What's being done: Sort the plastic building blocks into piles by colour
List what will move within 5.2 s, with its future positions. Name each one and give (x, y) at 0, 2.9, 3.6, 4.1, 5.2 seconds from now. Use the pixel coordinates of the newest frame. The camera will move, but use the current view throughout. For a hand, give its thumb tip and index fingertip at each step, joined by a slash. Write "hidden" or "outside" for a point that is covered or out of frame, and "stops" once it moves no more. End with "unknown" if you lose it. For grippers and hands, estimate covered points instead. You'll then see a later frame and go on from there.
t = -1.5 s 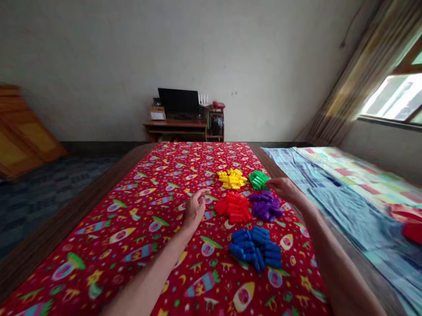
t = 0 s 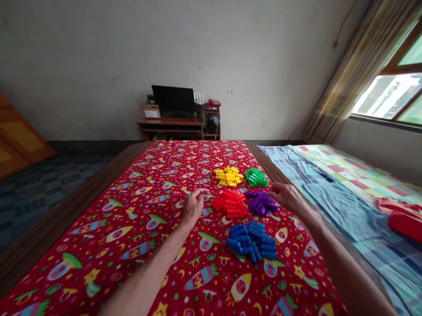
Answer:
left hand: (200, 196)/(208, 192) (182, 237)/(195, 239) stops
right hand: (269, 192)/(272, 196) outside (250, 214)/(248, 208) (254, 214)/(249, 206) (327, 174)/(316, 178)

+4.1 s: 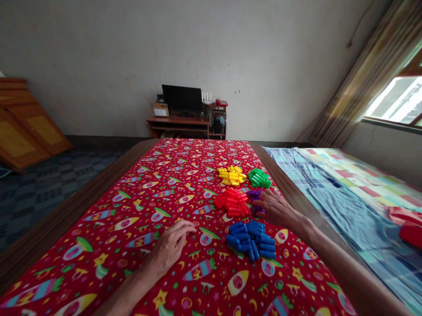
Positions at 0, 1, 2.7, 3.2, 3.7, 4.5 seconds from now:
pile of coloured building blocks: (246, 206) (246, 206) (230, 187) (191, 190) (176, 207) (146, 219)
left hand: (184, 232)/(196, 233) (185, 232)/(197, 234) (247, 221)/(250, 218) (194, 224)/(203, 220) (185, 261)/(195, 239) (161, 212)/(164, 205)
right hand: (255, 214)/(250, 205) (333, 178)/(321, 182) unknown

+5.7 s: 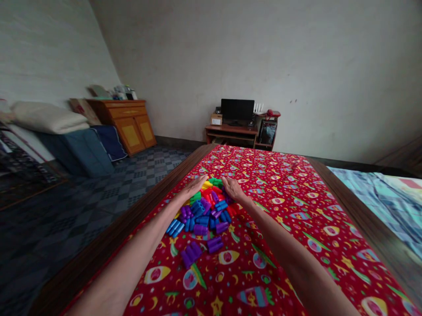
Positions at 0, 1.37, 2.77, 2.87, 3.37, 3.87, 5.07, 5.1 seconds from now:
pile of coloured building blocks: (203, 212) (206, 218) (226, 234) (226, 235) (228, 244) (235, 245) (262, 237) (262, 236)
left hand: (208, 175)/(210, 177) (188, 223)/(181, 198) (224, 220)/(232, 204) (204, 211)/(209, 195) (234, 205)/(238, 196) (242, 190)/(244, 190) (262, 234)/(264, 206) (263, 229)/(265, 203)
right hand: (220, 176)/(219, 185) (204, 177)/(207, 179) (256, 193)/(252, 190) (251, 187)/(247, 183) (239, 207)/(240, 214) (279, 214)/(269, 205) (299, 223)/(294, 208) (301, 223)/(296, 209)

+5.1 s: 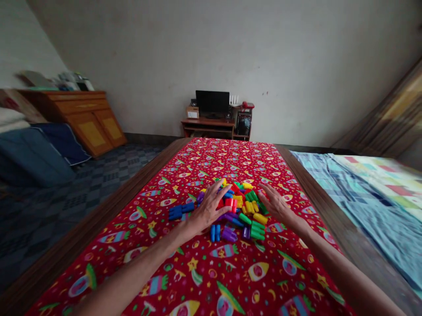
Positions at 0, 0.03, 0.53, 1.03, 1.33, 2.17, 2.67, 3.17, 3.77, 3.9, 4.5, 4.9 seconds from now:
pile of coloured building blocks: (231, 212) (231, 211) (221, 212) (225, 207) (226, 211) (227, 217) (222, 217) stops
red building block: hidden hidden hidden hidden hidden hidden (237, 185) (247, 175) (282, 174) stops
green building block: hidden hidden hidden hidden hidden hidden hidden (236, 188) (236, 188) (236, 188) (237, 187) (255, 172)
left hand: (228, 207)/(229, 185) (229, 204)/(230, 182) (203, 245)/(201, 204) (209, 183)/(208, 172) (217, 179)/(223, 177) (226, 217)/(235, 201) (205, 187)/(211, 188) (205, 195)/(211, 193) stops
right hand: (259, 196)/(256, 186) (261, 195)/(258, 186) (245, 228)/(241, 201) (248, 183)/(246, 175) (236, 179)/(229, 177) (243, 196)/(236, 186) (243, 181)/(239, 177) (243, 182)/(240, 172) (285, 179)/(285, 180) (285, 178)/(283, 178) (235, 193)/(230, 188) (255, 176)/(256, 180)

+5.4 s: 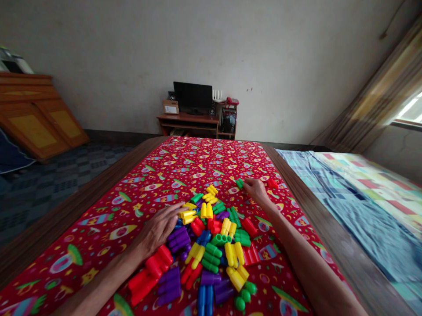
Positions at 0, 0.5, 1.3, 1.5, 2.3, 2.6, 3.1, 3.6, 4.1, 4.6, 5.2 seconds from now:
green building block: (234, 216) (231, 212) (234, 192) (229, 184) (240, 184) stops
green building block: hidden hidden (234, 204) (223, 198) (214, 187) (211, 190) (242, 179) (243, 183) (245, 186) stops
yellow building block: (210, 198) (210, 198) (210, 198) (210, 198) (210, 198) (210, 198) (210, 198) (210, 198) (219, 191) (231, 188) (220, 205)
red building block: (249, 227) (249, 227) (249, 227) (249, 227) (249, 227) (249, 227) (249, 227) (249, 227) (249, 227) (249, 227) (259, 227)
left hand: (178, 218)/(188, 209) (178, 218)/(188, 209) (177, 215)/(186, 205) (180, 202)/(186, 190) (213, 190)/(211, 182) (210, 194)/(209, 188) (205, 196)/(208, 192) (202, 203)/(206, 199) (202, 205)/(206, 202) (203, 201)/(206, 202) (203, 200)/(209, 196)
right hand: (246, 185)/(245, 190) (229, 217)/(225, 212) (232, 197)/(235, 196) (225, 191)/(227, 191) (252, 180)/(247, 179) (234, 181)/(229, 183) (243, 181)/(238, 177) (227, 193)/(220, 191) (221, 196)/(219, 195) (229, 189)/(231, 191) (262, 229)/(251, 220)

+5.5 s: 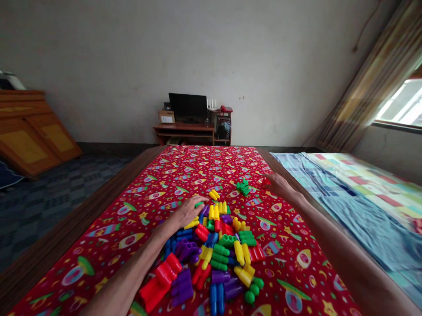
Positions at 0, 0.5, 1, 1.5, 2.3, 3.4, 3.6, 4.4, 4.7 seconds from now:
yellow building block: (214, 212) (214, 212) (214, 212) (212, 213) (266, 192) (279, 200) stops
green building block: (198, 205) (198, 205) (198, 205) (197, 205) (197, 205) (210, 204) (231, 193) (244, 187) (250, 185)
yellow building block: hidden hidden hidden hidden (211, 210) (213, 209) (213, 209) (208, 200) (199, 195)
red building block: hidden hidden hidden hidden (220, 217) (220, 217) (220, 217) (219, 199) (224, 204)
left hand: (204, 204)/(210, 202) (203, 204)/(209, 203) (203, 203)/(209, 200) (203, 204)/(209, 200) (201, 204)/(209, 202) (216, 205)/(214, 185) (218, 210)/(222, 199) (215, 205)/(216, 192) (207, 196)/(208, 191)
right hand: (267, 186)/(261, 180) (249, 180)/(246, 179) (216, 208)/(212, 206) (209, 221)/(207, 210) (263, 190)/(256, 186) (215, 212)/(203, 202) (232, 199)/(228, 191) (236, 189)/(233, 184) (222, 211)/(216, 195)

